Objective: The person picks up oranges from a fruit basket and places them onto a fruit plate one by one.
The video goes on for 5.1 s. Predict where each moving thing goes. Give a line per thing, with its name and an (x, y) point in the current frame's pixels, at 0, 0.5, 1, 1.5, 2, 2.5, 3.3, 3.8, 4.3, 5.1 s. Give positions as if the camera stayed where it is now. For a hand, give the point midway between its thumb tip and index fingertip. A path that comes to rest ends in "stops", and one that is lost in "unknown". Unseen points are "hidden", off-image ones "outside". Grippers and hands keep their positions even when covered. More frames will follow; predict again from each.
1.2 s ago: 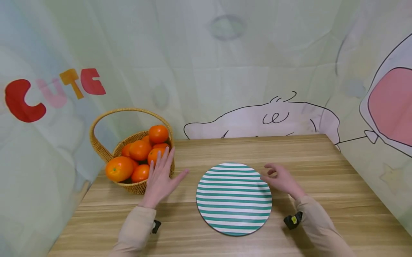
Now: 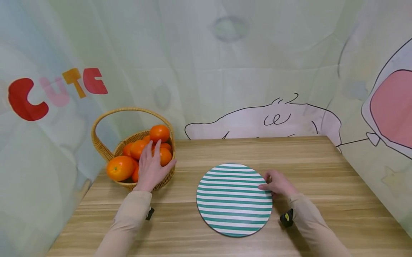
small orange: (161, 158) (161, 157) (161, 157) (161, 156) (162, 154) (162, 153) (171, 157) (185, 162) (194, 168) (209, 175)
left hand: (161, 149) (159, 150) (159, 150) (158, 150) (159, 150) (158, 150) (168, 153) (181, 160) (191, 166) (206, 173)

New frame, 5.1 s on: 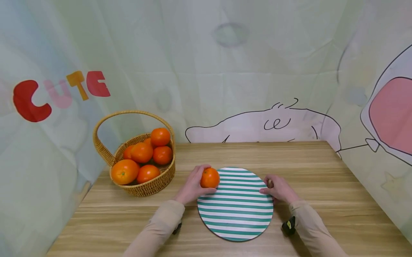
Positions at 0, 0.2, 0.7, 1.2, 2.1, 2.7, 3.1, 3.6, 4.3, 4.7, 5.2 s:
small orange: (209, 178) (212, 178) (217, 178) (217, 177) (221, 176) stops
left hand: (206, 176) (209, 177) (213, 176) (214, 173) (218, 172) (217, 172) (215, 171) (202, 168) (150, 161) (127, 162) (124, 163)

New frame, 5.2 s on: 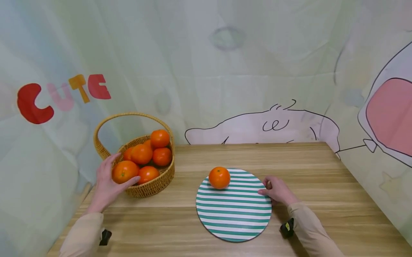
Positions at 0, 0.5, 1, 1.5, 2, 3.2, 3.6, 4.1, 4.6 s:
large yellowish orange: (126, 173) (126, 172) (126, 172) (126, 172) (127, 172) (151, 172) (161, 174) (176, 179) (189, 185)
left hand: (124, 165) (125, 164) (125, 166) (124, 168) (124, 168) (148, 168) (158, 170) (173, 176) (186, 182)

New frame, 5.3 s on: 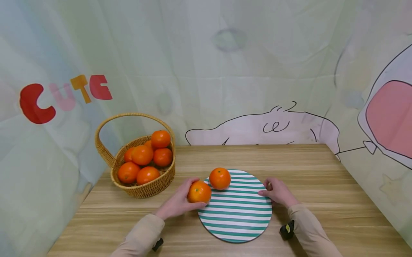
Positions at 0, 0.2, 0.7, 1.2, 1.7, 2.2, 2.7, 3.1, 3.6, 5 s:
large yellowish orange: (200, 193) (201, 194) (204, 195) (207, 195) stops
left hand: (195, 189) (197, 190) (200, 189) (203, 189) (206, 190) (206, 190) (204, 189) (203, 187) (194, 177) (149, 149)

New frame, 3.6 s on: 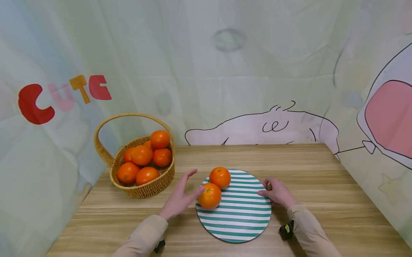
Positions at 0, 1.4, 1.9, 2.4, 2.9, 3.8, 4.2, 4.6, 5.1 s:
medium orange: (142, 155) (142, 155) (142, 155) (142, 154) (142, 154) (143, 153) (143, 153) (147, 154) (153, 154)
left hand: (193, 177) (149, 149) (144, 147) (141, 146) (142, 148) (141, 150) (141, 148) (144, 149) (150, 150)

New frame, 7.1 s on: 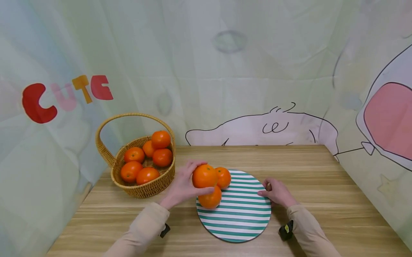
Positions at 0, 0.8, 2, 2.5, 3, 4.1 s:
medium orange: (205, 177) (227, 185) (236, 197) stops
left hand: (204, 175) (224, 182) (234, 194) (230, 195) (228, 195) (227, 193)

